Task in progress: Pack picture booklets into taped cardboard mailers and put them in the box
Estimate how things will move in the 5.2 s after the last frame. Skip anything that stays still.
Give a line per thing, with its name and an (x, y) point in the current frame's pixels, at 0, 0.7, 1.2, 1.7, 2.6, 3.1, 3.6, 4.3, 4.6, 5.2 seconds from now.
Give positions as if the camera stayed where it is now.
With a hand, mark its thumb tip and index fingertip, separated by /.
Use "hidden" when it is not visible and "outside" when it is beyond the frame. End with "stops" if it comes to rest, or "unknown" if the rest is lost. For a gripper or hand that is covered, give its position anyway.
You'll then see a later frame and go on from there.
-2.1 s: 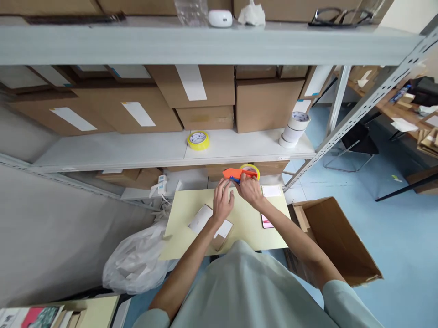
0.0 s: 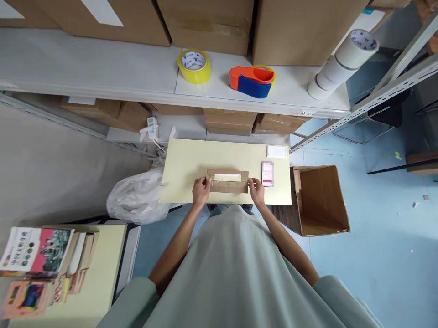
small taped cardboard mailer: (228, 181) (229, 181) (229, 183) (228, 184) (232, 172) (233, 170) stops
left hand: (210, 179)/(210, 181) (208, 176)/(208, 181) (211, 181)/(208, 181) (207, 182)/(210, 182) (212, 184)/(214, 181) (235, 161)/(237, 162) (266, 159)/(265, 151) unknown

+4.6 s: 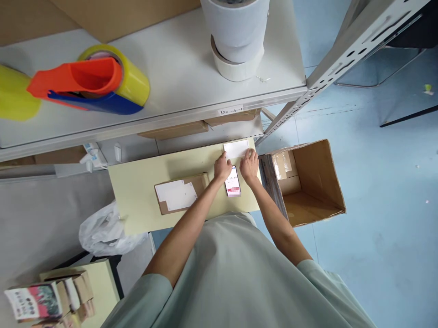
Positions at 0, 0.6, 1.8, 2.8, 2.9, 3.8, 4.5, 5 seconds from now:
white adhesive label: (236, 149) (237, 148) (235, 150) (214, 152) (214, 152) (196, 159) (205, 199) (206, 207)
right hand: (244, 158)/(247, 148) (245, 157)/(247, 149) (246, 150)/(245, 153) (225, 143)/(225, 153) (225, 143)/(225, 154) (224, 143)/(225, 153) (215, 197)/(218, 196) (216, 206)/(221, 205)

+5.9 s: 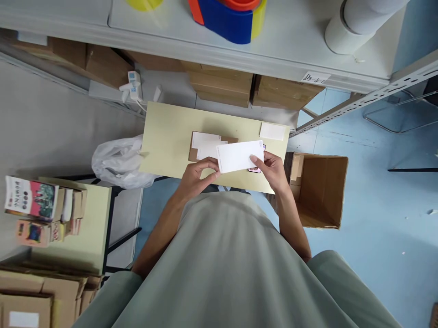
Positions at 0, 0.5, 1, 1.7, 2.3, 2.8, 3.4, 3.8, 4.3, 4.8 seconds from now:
white adhesive label: (240, 156) (227, 170) (206, 164) (136, 160) (130, 159) (142, 156) (186, 149) (208, 156) (196, 155) (195, 160)
white label backing paper: hidden hidden hidden (126, 159) (56, 116) hidden hidden hidden hidden hidden
left hand: (221, 173)/(220, 175) (220, 175)/(220, 178) (202, 178)/(203, 181) (107, 164)/(115, 165) (72, 130)/(74, 128) (84, 120)/(94, 119) (174, 153)/(174, 151) (190, 155)/(191, 155) (175, 152)/(177, 153) (174, 157)/(178, 158)
right hand: (251, 157)/(252, 162) (237, 165)/(238, 164) (205, 178)/(206, 180) (140, 167)/(154, 173) (124, 165)/(140, 173) (138, 160)/(155, 167) (177, 162)/(180, 167) (190, 167)/(192, 170) (218, 161)/(221, 164) (212, 163)/(216, 168)

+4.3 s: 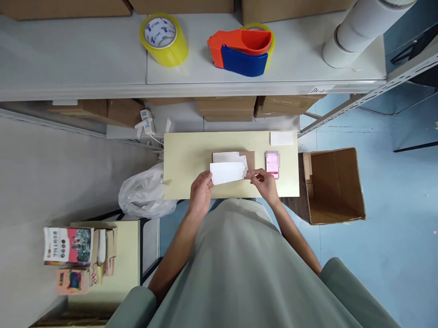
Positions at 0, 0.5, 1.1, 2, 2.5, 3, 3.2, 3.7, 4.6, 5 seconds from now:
white adhesive label: (228, 172) (226, 179) (229, 181) (231, 169) (231, 169) (231, 189) (230, 190) (231, 173) (232, 167) (229, 169)
left hand: (212, 174)/(211, 174) (212, 178)/(212, 178) (218, 180)/(218, 181) (221, 165)/(221, 167) (221, 165)/(221, 167) (222, 187)/(220, 187) (220, 188)/(218, 188) (220, 171)/(220, 172) (220, 166)/(222, 167) (221, 166)/(222, 168)
right hand: (248, 174)/(249, 176) (242, 177)/(245, 181) (243, 178)/(247, 184) (245, 166)/(246, 169) (246, 165)/(246, 169) (247, 184)/(249, 188) (244, 187)/(247, 192) (246, 170)/(247, 175) (246, 167)/(246, 171) (237, 166)/(239, 170)

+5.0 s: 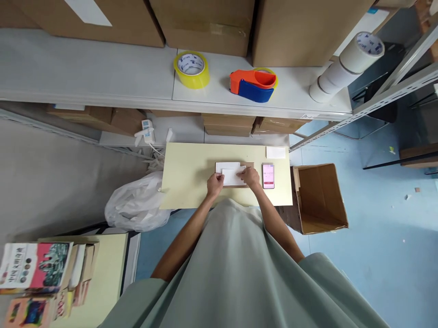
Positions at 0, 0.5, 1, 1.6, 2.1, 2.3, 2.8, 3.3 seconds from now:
small taped cardboard mailer: (235, 174) (235, 174) (235, 174) (235, 174) (234, 174) (234, 174) (239, 180) (253, 210)
white adhesive label: (233, 177) (231, 175) (231, 175) (237, 176) (232, 176) (233, 177) (242, 184) (257, 216)
left hand: (223, 175)/(223, 176) (222, 178)/(224, 176) (222, 179)/(218, 172) (222, 182)/(215, 173) (224, 183)/(215, 174) (223, 183)/(215, 174) (228, 191)/(214, 184) (244, 223)/(239, 220)
right hand: (238, 175)/(240, 179) (225, 181)/(228, 183) (223, 171)/(228, 179) (241, 184)/(243, 192) (232, 173)/(233, 178) (230, 178)/(231, 180) (254, 186)/(259, 184) (270, 219)/(270, 204)

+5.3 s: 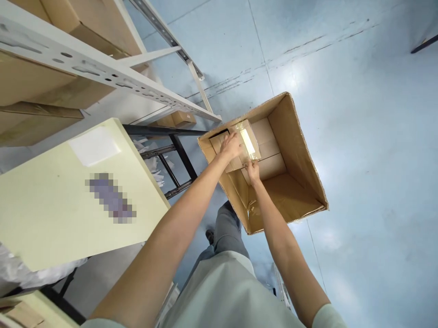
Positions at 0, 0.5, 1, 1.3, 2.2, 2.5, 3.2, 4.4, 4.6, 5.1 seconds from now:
left hand: (242, 145)/(240, 135) (237, 193)/(239, 187) (226, 225)/(230, 225) outside/(146, 313) outside outside outside outside outside outside

